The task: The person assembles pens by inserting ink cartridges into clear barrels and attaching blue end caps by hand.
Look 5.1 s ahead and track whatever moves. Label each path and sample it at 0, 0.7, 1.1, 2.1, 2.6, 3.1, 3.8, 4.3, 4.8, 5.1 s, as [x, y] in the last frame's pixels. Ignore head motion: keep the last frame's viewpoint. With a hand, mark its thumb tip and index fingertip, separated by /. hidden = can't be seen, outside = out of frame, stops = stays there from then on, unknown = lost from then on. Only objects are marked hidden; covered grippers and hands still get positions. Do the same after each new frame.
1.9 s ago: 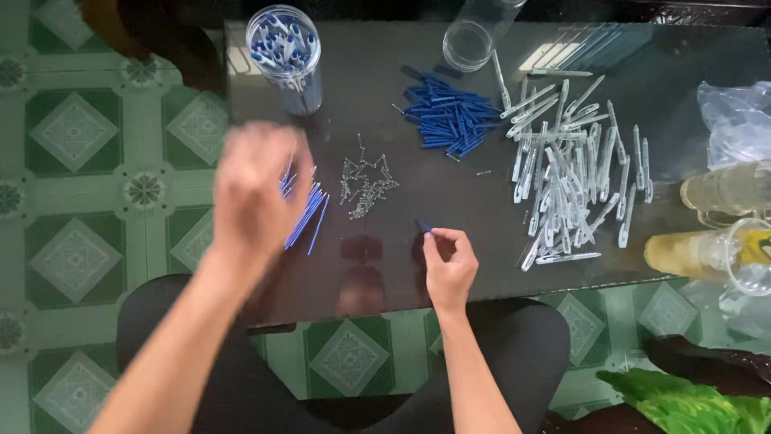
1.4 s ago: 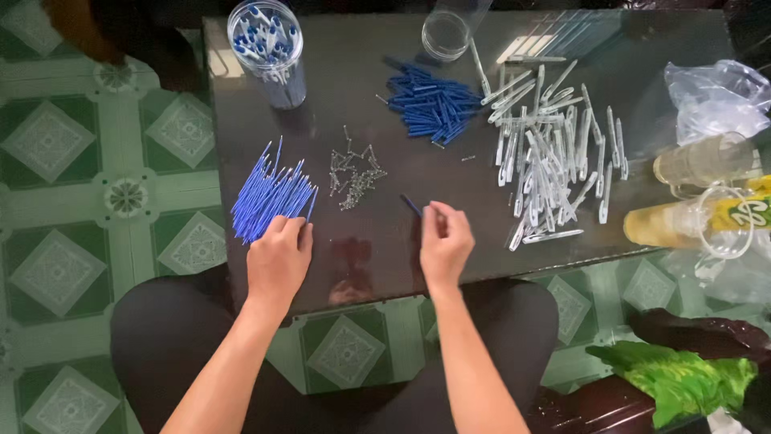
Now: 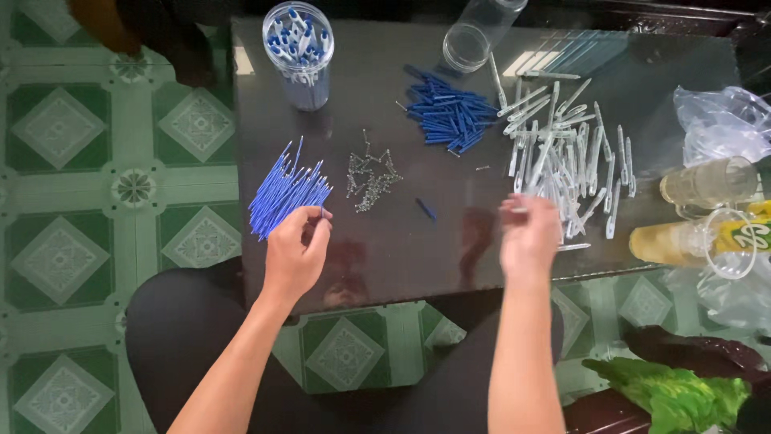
blue ink cartridge: [323, 215] hidden hidden [369, 244] [367, 247] [362, 250] [368, 255] [354, 244] [342, 235] [337, 228]
clear pen barrel: [518, 210] [393, 184] [390, 181] [421, 218] [418, 221] [394, 236] [405, 228] [376, 229] [294, 196] [276, 196]
left hand: [322, 222]/[329, 220] [304, 214]/[297, 208] [307, 216]/[303, 208] [349, 257]/[359, 249] [348, 257]/[357, 251] [353, 256]/[361, 246] [356, 261]/[367, 250] [360, 265]/[363, 251] [334, 230]/[332, 216] [322, 222]/[320, 209]
right hand: [522, 199]/[527, 196] [389, 199]/[393, 196] [389, 206]/[394, 208] [396, 234]/[394, 231] [392, 238]/[390, 234] [371, 251]/[371, 243] [400, 235]/[398, 226] [375, 241]/[372, 237] [438, 222]/[441, 219] [436, 226]/[434, 223]

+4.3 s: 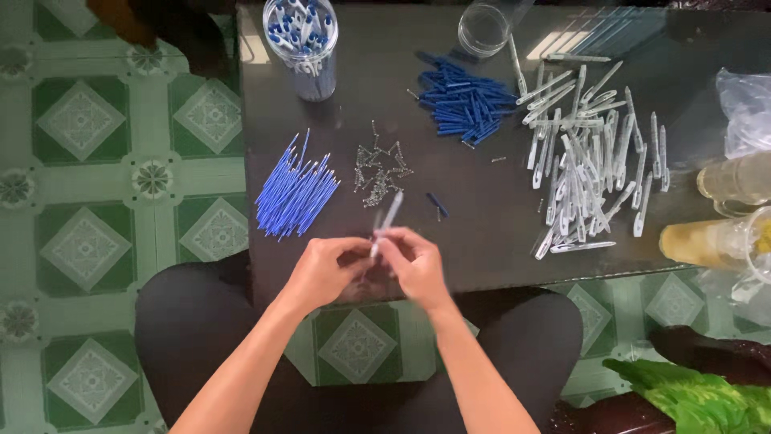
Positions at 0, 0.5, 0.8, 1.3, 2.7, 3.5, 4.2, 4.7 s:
blue end cap: [437, 204] [441, 203] [442, 208] [404, 235] [378, 249] [378, 246] hidden hidden
blue ink cartridge: [365, 240] [353, 230] [348, 222] [349, 223] hidden hidden hidden hidden
clear pen barrel: [387, 224] [303, 190] [285, 190] [287, 190] [345, 220] [346, 215] [346, 214] [248, 40]
left hand: [371, 261]/[374, 246] [343, 225]/[342, 211] [332, 216]/[330, 203] [333, 216]/[332, 204] [369, 243]/[370, 257] [367, 240]/[365, 257] [368, 236]/[362, 257] [212, 75]/[221, 84]
right hand: [386, 237]/[383, 232] [452, 217]/[456, 213] [450, 222]/[448, 219] [402, 237]/[399, 238] [382, 251]/[379, 250] [380, 252]/[371, 252] stops

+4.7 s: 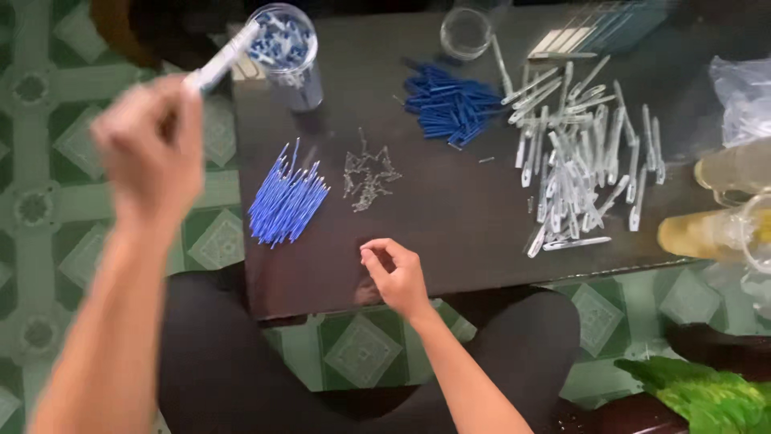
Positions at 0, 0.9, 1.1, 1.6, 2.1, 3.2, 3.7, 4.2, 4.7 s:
blue ink cartridge: hidden hidden hidden hidden [327, 213] [376, 249] [358, 242] [368, 258] [353, 250]
clear pen barrel: hidden [528, 165] [528, 148] [485, 198] [460, 182] [425, 220] [392, 223] [407, 225] [385, 233]
left hand: [191, 92]/[201, 100] [317, 198]/[317, 190] [314, 233]/[309, 227] [305, 228]/[303, 232] [313, 232]/[310, 234] [359, 272]/[369, 254] [353, 254]/[359, 239] [359, 268]/[363, 262] [358, 270]/[361, 252]
right hand: [366, 252]/[362, 253] [515, 170]/[522, 167] [521, 158]/[537, 158] [468, 232]/[482, 211] [443, 195]/[447, 196] [394, 235]/[391, 231] [395, 234]/[377, 236] [402, 232]/[395, 229] [375, 245]/[375, 242]

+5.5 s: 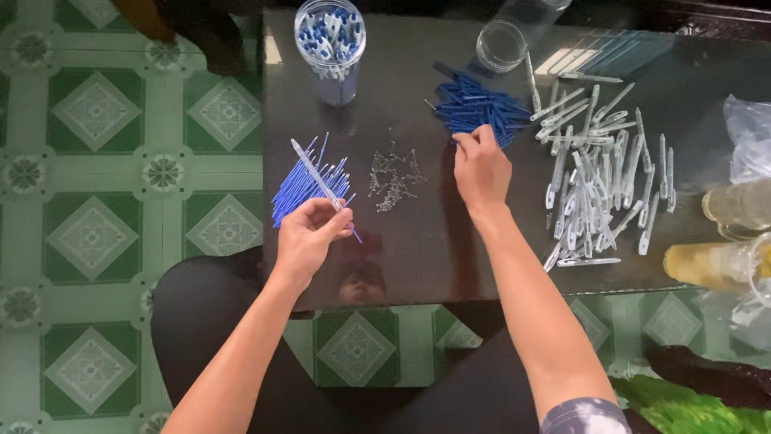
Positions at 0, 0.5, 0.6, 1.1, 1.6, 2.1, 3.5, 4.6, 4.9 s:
clear pen barrel: [318, 176] [310, 175] [308, 175] [302, 176] [300, 180] [336, 202] hidden hidden hidden
blue end cap: hidden hidden [436, 175] [378, 244] [379, 245] [377, 246] hidden hidden hidden
clear pen barrel: [554, 182] [554, 182] [554, 182] [554, 182] [554, 182] [554, 182] [554, 182] [530, 186] [485, 212]
left hand: [349, 212]/[343, 205] [344, 206]/[340, 198] [345, 206]/[341, 197] [344, 207]/[338, 200] [343, 208]/[338, 200] [371, 231]/[365, 228] unknown
right hand: [461, 146]/[457, 141] [457, 151]/[455, 147] [447, 177]/[447, 177] [390, 254]/[391, 249] [391, 253]/[392, 249] [381, 256]/[382, 253] [390, 251]/[387, 255] [535, 203]/[544, 195] [478, 229]/[468, 216]

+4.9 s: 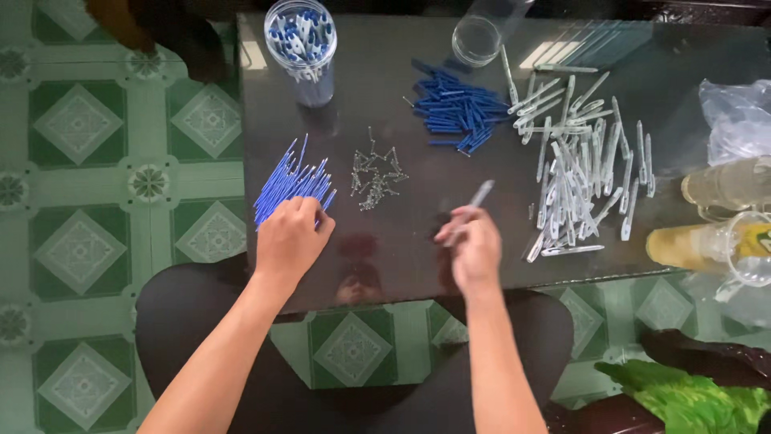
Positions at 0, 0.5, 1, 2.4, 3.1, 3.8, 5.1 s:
blue ink cartridge: [328, 203] [338, 234] [371, 249] [369, 257] [377, 262] hidden [348, 250]
clear pen barrel: [471, 210] [401, 190] [416, 226] [396, 241] [420, 231] [355, 230] [303, 221]
left hand: [317, 218]/[313, 220] [334, 252]/[333, 250] [360, 261]/[361, 259] [362, 265]/[375, 247] [366, 271]/[378, 258] [359, 270]/[365, 242] [330, 243]/[322, 227]
right hand: [465, 226]/[455, 214] [398, 200]/[401, 198] [400, 238]/[394, 231] [378, 251]/[377, 244] [426, 228]/[424, 222] [392, 200]/[385, 195] [385, 258]/[384, 250]

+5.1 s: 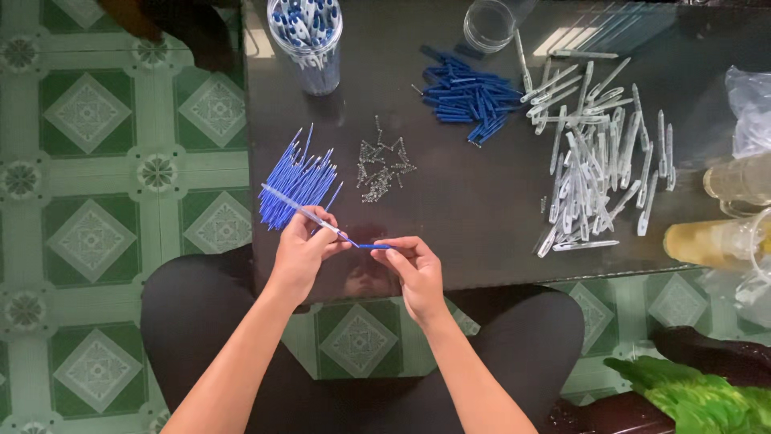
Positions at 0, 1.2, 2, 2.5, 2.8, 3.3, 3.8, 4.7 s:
clear pen barrel: [305, 212] [339, 216] [258, 15] hidden hidden hidden hidden hidden
blue ink cartridge: [333, 200] [333, 200] [333, 200] [333, 200] [333, 200] [334, 199] [350, 229] [373, 236]
clear pen barrel: hidden hidden hidden hidden hidden [569, 121] [440, 207] [411, 248]
left hand: [333, 234]/[325, 218] [363, 241]/[365, 232] [245, 7]/[240, 16] [313, 57]/[293, 36] [330, 212]/[317, 203] [319, 213]/[316, 218] [338, 246]/[346, 238] [356, 252]/[363, 244]
right hand: [389, 250]/[389, 242] [370, 257]/[372, 248] [382, 254]/[376, 260] [462, 218]/[456, 221] [549, 149]/[555, 139] [565, 119]/[563, 113] [460, 200]/[455, 198] [398, 230]/[394, 220]

